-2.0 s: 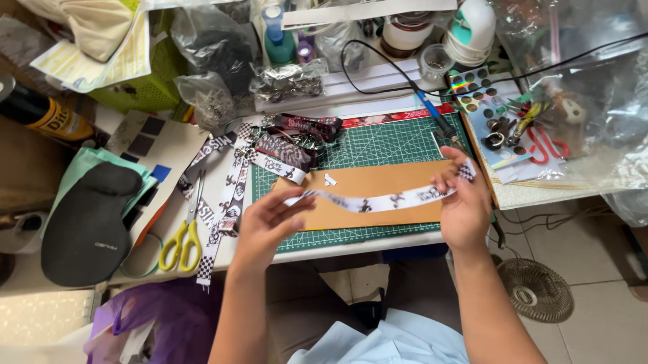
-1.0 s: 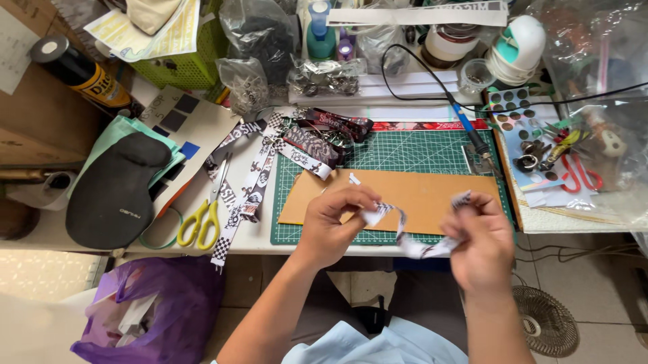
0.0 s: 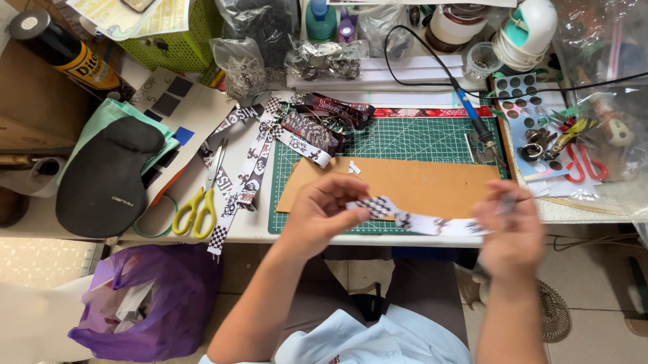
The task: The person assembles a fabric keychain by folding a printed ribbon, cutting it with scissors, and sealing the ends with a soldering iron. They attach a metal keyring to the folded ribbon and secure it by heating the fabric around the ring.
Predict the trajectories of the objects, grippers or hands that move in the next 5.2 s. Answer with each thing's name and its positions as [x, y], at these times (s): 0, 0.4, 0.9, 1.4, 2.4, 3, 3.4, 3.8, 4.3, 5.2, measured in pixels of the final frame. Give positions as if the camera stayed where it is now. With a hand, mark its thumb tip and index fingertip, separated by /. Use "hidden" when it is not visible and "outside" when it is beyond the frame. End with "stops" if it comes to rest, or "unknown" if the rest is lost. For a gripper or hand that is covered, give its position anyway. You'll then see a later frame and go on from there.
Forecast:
white printed ribbon with checkered ends: [430, 225] [454, 213] [457, 207] [472, 211] [411, 236] [416, 247] [445, 239] [476, 224] [417, 239] [424, 250]
left hand: [365, 215]/[365, 190] [317, 206]/[320, 203] [331, 225]/[340, 210] [338, 211]/[345, 220] [389, 240]/[401, 241] [392, 226]/[402, 237] [440, 263]/[448, 225] [378, 233]/[383, 229] [401, 244]/[416, 231] [411, 233]/[421, 224]
right hand: [489, 206]/[491, 187] [586, 208]/[559, 196] [575, 208]/[565, 200] [588, 205]/[577, 225] [414, 258]/[444, 205] [439, 234]/[438, 207] [473, 208]/[478, 191] [595, 206]/[603, 193] [425, 240]/[427, 213] [427, 240]/[425, 223]

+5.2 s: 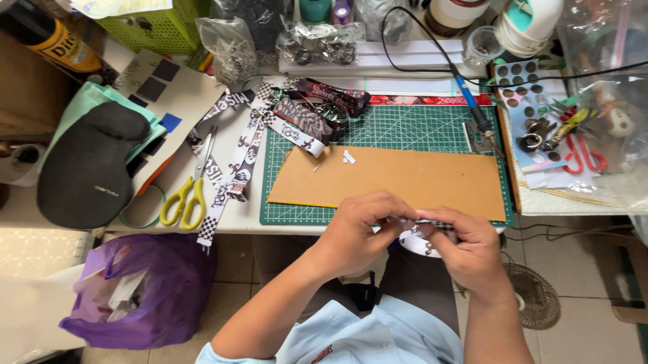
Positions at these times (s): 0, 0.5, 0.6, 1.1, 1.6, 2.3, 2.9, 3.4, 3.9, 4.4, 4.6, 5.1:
white printed ribbon with checkered ends: [419, 242] [427, 241] [425, 239] [422, 220] [428, 227] [429, 234] [420, 244] [415, 244] [411, 248] [404, 236] [406, 232] [419, 219]
yellow-handled scissors: [194, 182] [194, 182] [197, 179] [192, 181] [290, 208] [387, 246] [392, 239] [388, 239] [388, 242] [365, 243] [311, 163] [185, 171]
left hand: [406, 225]/[417, 215] [235, 178]/[236, 161] [190, 196]/[178, 197] [185, 203]/[176, 188] [318, 237]/[308, 207] [377, 272]/[373, 236] [378, 271]/[376, 245] [376, 275]/[373, 247] [379, 275]/[375, 252] [377, 263]/[376, 242] [320, 203]/[295, 172] [190, 195]/[163, 176]
right hand: [422, 231]/[420, 214] [437, 209]/[434, 203] [431, 208]/[430, 202] [428, 207]/[431, 198] [437, 202]/[443, 192] [449, 218]/[450, 204] [434, 219]/[433, 203] [427, 214]/[425, 202] [418, 219]/[416, 205] [409, 199]/[406, 198] [421, 192]/[412, 191] [436, 191]/[428, 190]

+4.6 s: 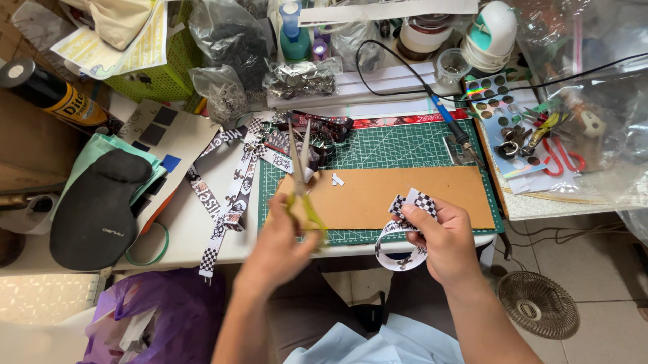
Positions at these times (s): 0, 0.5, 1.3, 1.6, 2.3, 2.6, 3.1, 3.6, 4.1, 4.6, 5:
white printed ribbon with checkered ends: [400, 248] [412, 233] [460, 248] [459, 237] [480, 227] [452, 201] [439, 204] [448, 213] [467, 216] [473, 221] [472, 228]
yellow-handled scissors: [301, 189] [184, 207] [196, 217] [195, 210] stops
blue and black soldering iron: [453, 126] [453, 126] [453, 126] [453, 126] [451, 113] [443, 133] [426, 126] [429, 136] [447, 143] [451, 158] [449, 169]
left hand: [314, 226]/[288, 198] [190, 230]/[164, 214] [187, 242]/[177, 227] [347, 153]/[347, 153] [427, 114]/[435, 100] [438, 160]/[431, 139] [427, 154]/[428, 150] [438, 172]/[438, 173] [434, 148]/[444, 155] [436, 163]/[447, 160] [441, 178]/[449, 165]
right hand: [410, 207]/[402, 207] [425, 205]/[418, 205] [480, 217]/[470, 215] [495, 212]/[478, 209] [516, 210]/[504, 210] [469, 177]/[464, 181] [452, 172]/[453, 171] [477, 174]/[460, 174] [498, 176]/[501, 174] [508, 177]/[509, 173] [504, 185]/[507, 181]

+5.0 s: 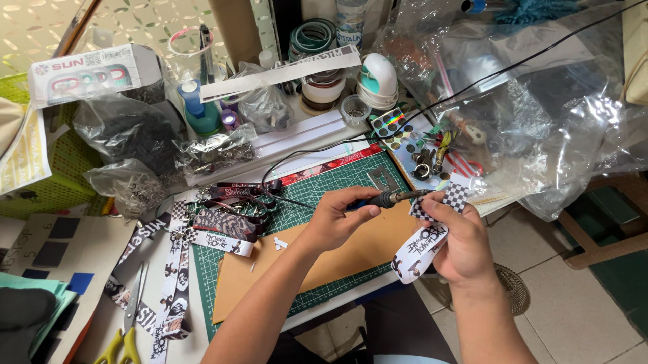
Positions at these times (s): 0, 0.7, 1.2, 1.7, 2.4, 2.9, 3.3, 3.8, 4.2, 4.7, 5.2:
white printed ribbon with checkered ends: [419, 251] [422, 253] [422, 251] [422, 251] [421, 250] [420, 245] [403, 245] [400, 252] stops
blue and black soldering iron: [382, 200] [384, 204] [384, 204] [385, 206] [386, 207] [385, 209] [360, 186] [379, 200] [379, 202] stops
right hand: [431, 203]/[432, 199] [430, 204]/[434, 199] [433, 203]/[430, 195] [435, 205]/[428, 195] [438, 199]/[435, 198] [439, 196]/[436, 194] [415, 207]/[415, 204] [422, 205]/[421, 208] [425, 209]/[421, 210] stops

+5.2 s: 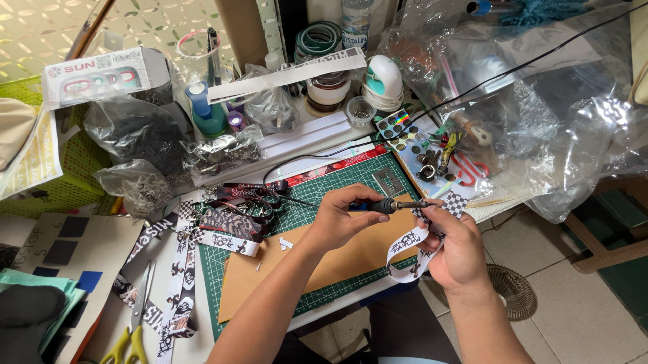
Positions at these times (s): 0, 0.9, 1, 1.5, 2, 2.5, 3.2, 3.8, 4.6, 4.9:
white printed ribbon with checkered ends: [406, 253] [405, 249] [407, 248] [409, 260] [405, 262] [402, 263] [401, 261] [407, 256] [461, 285] [448, 271]
blue and black soldering iron: [384, 206] [383, 208] [373, 200] [376, 205] [379, 212] [379, 212] [380, 212] [361, 200] [373, 166] [369, 163]
left hand: [384, 221]/[383, 204] [383, 222]/[381, 204] [378, 213]/[376, 197] [373, 219]/[373, 201] [375, 226]/[375, 210] [377, 226]/[375, 209] [378, 226]/[376, 209] [361, 213]/[362, 195] [366, 171]/[380, 163] [399, 186]/[401, 174]
right hand: [433, 209]/[427, 208] [432, 205]/[426, 202] [431, 205]/[427, 202] [421, 223]/[416, 224] [415, 226]/[411, 228] [418, 223]/[409, 219] [421, 222]/[415, 216] [426, 214]/[420, 213] [474, 257]/[473, 247] [447, 249]/[449, 235]

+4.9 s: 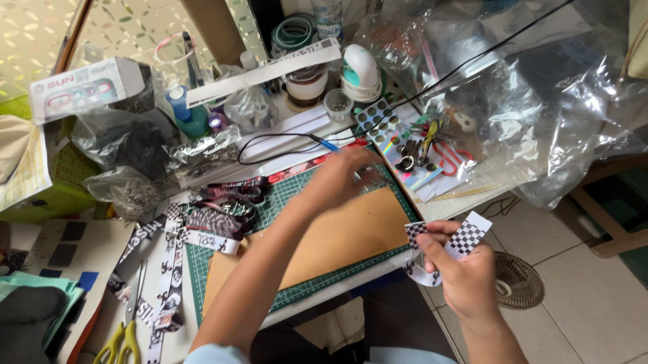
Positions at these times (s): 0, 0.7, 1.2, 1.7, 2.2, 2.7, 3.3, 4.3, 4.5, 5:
white printed ribbon with checkered ends: [425, 263] [369, 285] [377, 290] [387, 277] [381, 278] stops
blue and black soldering iron: [339, 153] [339, 153] [351, 160] [350, 147] [328, 193] [342, 201] [345, 205] stops
left hand: [376, 178]/[378, 165] [332, 243]/[330, 233] [333, 168]/[341, 148] [332, 153]/[332, 143] [333, 203]/[336, 183] [345, 209]/[348, 193] [345, 212]/[348, 196] stops
right hand: [424, 240]/[428, 226] [379, 244]/[365, 235] [415, 227]/[391, 223] [414, 227]/[411, 218] [393, 212]/[386, 208] [393, 208]/[385, 208] [395, 208]/[388, 212] [400, 207]/[396, 217] [400, 208]/[395, 215] [401, 206]/[393, 206]

